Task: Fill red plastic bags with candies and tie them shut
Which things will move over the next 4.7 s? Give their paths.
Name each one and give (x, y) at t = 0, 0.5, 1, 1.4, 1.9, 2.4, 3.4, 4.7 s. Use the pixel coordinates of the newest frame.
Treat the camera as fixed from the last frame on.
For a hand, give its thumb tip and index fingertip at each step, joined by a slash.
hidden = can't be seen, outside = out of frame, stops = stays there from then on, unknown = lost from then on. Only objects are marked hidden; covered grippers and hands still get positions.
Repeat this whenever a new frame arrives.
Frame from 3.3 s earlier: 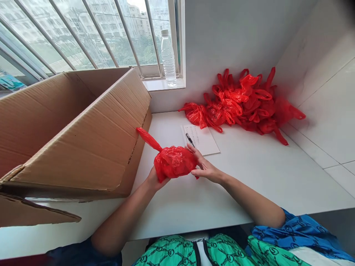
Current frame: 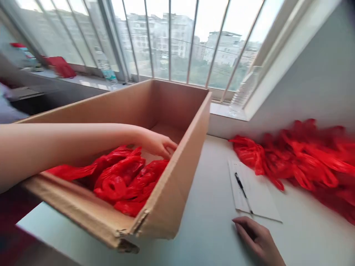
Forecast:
knotted red plastic bag with black print: (248, 152) (248, 152) (261, 150) (246, 203) (230, 220) (230, 215) (241, 208) (247, 211)
right hand: (237, 228)/(233, 226) (266, 169)/(260, 167) (276, 147)/(274, 145) (296, 212)/(288, 201) (263, 220)/(256, 206) (255, 208)/(252, 192) (279, 216)/(265, 207) unknown

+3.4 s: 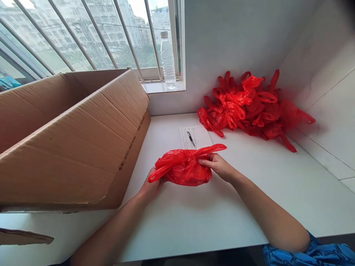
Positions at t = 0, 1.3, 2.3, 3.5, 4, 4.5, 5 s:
knotted red plastic bag with black print: (185, 168) (187, 168) (185, 165) (185, 165) (187, 165) (182, 175) (182, 176)
left hand: (171, 166)/(173, 166) (162, 166)/(173, 170) (166, 169)/(171, 161) (166, 164)/(170, 161) (168, 164)/(172, 163) (164, 178)/(171, 169) (184, 183)/(186, 172)

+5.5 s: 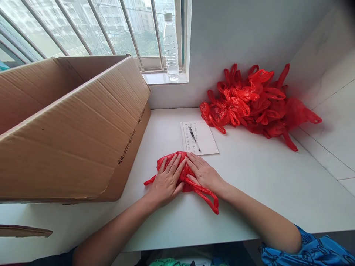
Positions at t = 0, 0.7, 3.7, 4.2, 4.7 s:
knotted red plastic bag: (258, 81) (258, 81) (258, 81) (246, 90) (216, 94)
right hand: (187, 175)/(184, 158) (189, 173)/(185, 157) (194, 154)/(192, 155) (223, 98)/(227, 95) (232, 83)/(228, 82)

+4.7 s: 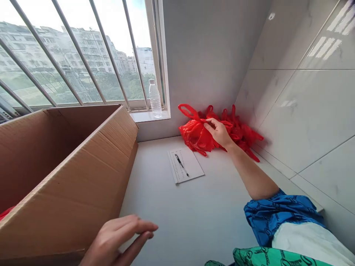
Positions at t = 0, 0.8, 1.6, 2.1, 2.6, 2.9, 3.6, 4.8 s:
knotted red plastic bag: (195, 132) (180, 204) (184, 210) (184, 210) (184, 209) (184, 210) (188, 206) (183, 191)
right hand: (205, 125)/(202, 123) (187, 206)/(185, 197) (185, 218)/(181, 191) (188, 214)/(181, 190) (187, 214)/(181, 190) (187, 214)/(181, 190) (198, 183)/(193, 178) (191, 192)/(187, 189)

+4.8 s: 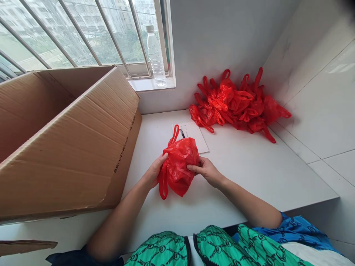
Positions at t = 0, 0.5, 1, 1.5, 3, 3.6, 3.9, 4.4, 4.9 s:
knotted red plastic bag: (181, 165) (181, 170) (180, 168) (182, 171) (179, 173) (178, 173) (178, 173) (184, 174) (185, 174)
left hand: (169, 154)/(176, 155) (170, 156)/(176, 158) (171, 156)/(180, 159) (175, 160)/(177, 154) (176, 160)/(177, 160) (175, 161)/(177, 160) (175, 161)/(177, 161) (181, 166)/(184, 167) (182, 168)/(185, 167)
right hand: (188, 167)/(185, 163) (194, 156)/(190, 169) (190, 163)/(186, 162) (189, 166)/(185, 164) (191, 161)/(188, 171) (189, 165)/(183, 169) (190, 165)/(184, 170) (192, 165)/(191, 171) (192, 165)/(193, 173)

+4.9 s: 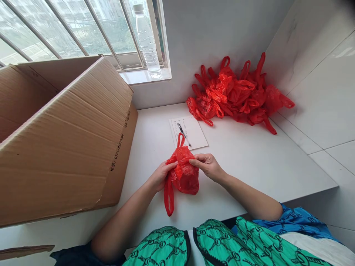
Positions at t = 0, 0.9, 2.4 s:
knotted red plastic bag: (184, 171) (175, 161) (171, 165)
left hand: (180, 164)/(183, 163) (164, 150)/(175, 151) (155, 150)/(163, 150)
right hand: (190, 161)/(192, 169) (186, 166)/(180, 164) (188, 183)/(178, 169)

